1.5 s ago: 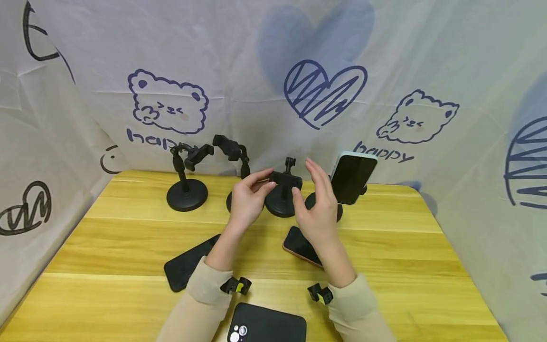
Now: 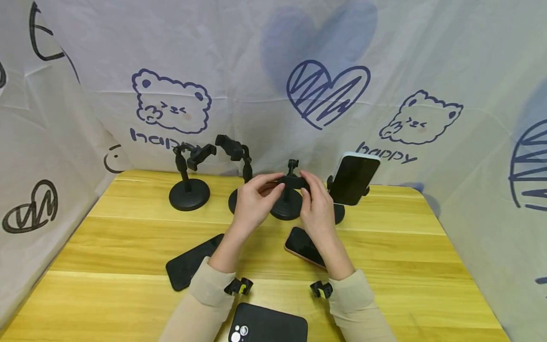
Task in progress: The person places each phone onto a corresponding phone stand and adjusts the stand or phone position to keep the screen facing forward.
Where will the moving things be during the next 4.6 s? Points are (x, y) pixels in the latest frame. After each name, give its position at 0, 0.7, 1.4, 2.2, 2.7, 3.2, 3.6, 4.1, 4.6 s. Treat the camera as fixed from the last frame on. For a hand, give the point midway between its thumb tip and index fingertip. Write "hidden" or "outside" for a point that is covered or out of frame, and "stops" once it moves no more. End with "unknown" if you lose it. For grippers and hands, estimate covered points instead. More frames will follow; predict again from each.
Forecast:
phone in pink case: (308, 248) (308, 248) (308, 248) (306, 247) (304, 246) (299, 236) (303, 226) (312, 204) (317, 202)
right hand: (298, 179) (299, 187) (291, 229) (300, 243) (299, 240) (294, 231) (298, 224) (307, 203) (312, 199)

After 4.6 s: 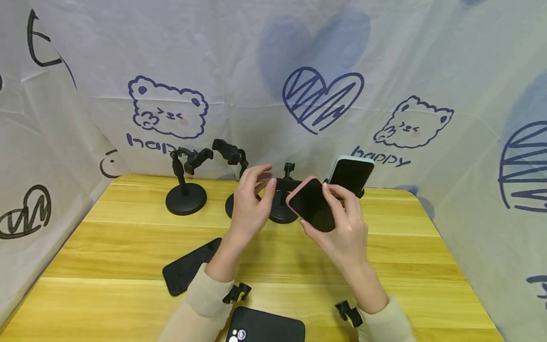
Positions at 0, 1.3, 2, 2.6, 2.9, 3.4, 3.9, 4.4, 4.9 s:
phone in pink case: (312, 204) (317, 206) (301, 217) (301, 215) (306, 211) (319, 201) (322, 195) (317, 181) (316, 164)
left hand: (273, 174) (298, 197) (287, 202) (287, 200) (289, 202) (293, 206) (292, 201) (287, 187) (276, 178)
right hand: (309, 202) (311, 198) (305, 206) (305, 211) (308, 208) (321, 201) (320, 200) (313, 186) (311, 171)

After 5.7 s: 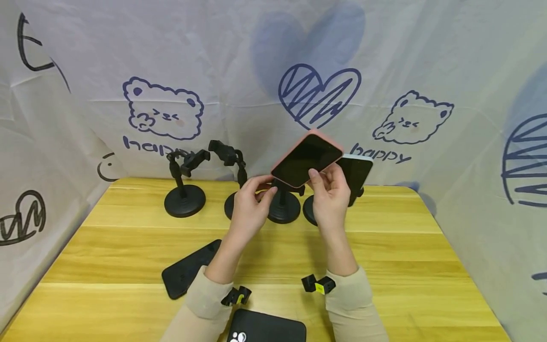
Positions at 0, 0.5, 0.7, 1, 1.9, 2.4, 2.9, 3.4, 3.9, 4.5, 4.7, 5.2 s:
phone in pink case: (307, 160) (301, 162) (301, 163) (303, 164) (303, 165) (302, 166) (297, 166) (288, 171) (286, 169) (289, 170) (289, 171) (287, 175)
short black phone stand: (284, 199) (283, 204) (283, 204) (283, 205) (282, 206) (282, 205) (282, 209) (282, 211) (282, 211) stops
right hand: (309, 167) (304, 171) (304, 170) (304, 169) (304, 172) (303, 173) (300, 173) (295, 173) (297, 162) (301, 161) (301, 162) (300, 166)

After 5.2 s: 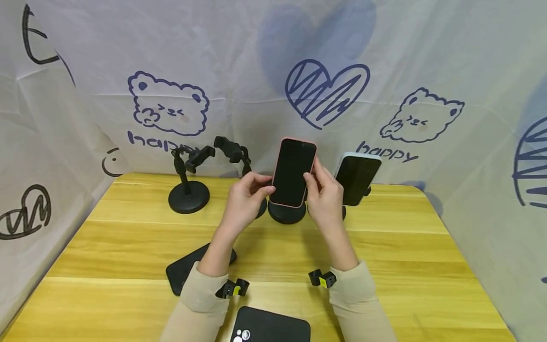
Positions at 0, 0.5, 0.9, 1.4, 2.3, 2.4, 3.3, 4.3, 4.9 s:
tall black phone stand: (246, 167) (246, 167) (246, 167) (246, 167) (246, 167) (246, 167) (246, 167) (246, 179) (237, 194)
left hand: (272, 184) (272, 185) (272, 185) (272, 185) (272, 183) (272, 183) (242, 173) (246, 172) (239, 183)
right hand: (306, 164) (311, 157) (310, 158) (309, 165) (306, 168) (305, 170) (305, 176) stops

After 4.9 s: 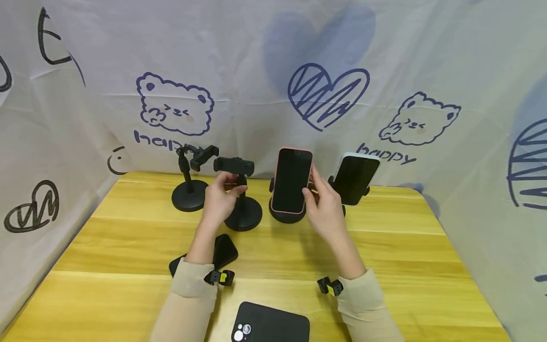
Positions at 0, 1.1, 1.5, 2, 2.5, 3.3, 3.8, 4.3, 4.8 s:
left hand: (242, 182) (216, 159) (220, 164) (220, 165) stops
right hand: (304, 175) (255, 170) (251, 169) (252, 168) (256, 168) (268, 191) (275, 219) (260, 259) (255, 308)

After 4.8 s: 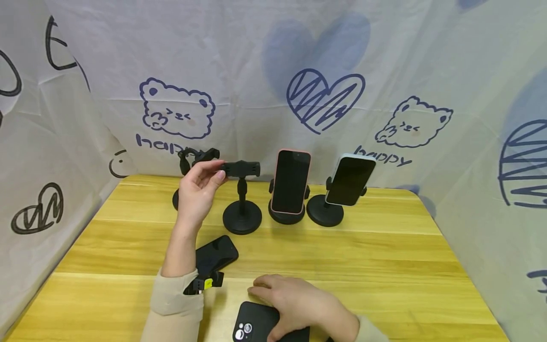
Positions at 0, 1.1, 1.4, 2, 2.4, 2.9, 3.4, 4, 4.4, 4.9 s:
black phone with dual cameras: (260, 324) (263, 314) (265, 292) (268, 243) (278, 208) (282, 192) (283, 195) (283, 204) (281, 207) (273, 199)
left hand: (225, 168) (225, 168) (225, 168) (225, 168) (225, 168) (225, 168) (233, 166) (266, 200) (265, 204) (264, 194)
right hand: (256, 308) (256, 306) (260, 283) (266, 235) (275, 204) (280, 188) (278, 193) (274, 202) (272, 206) (268, 202)

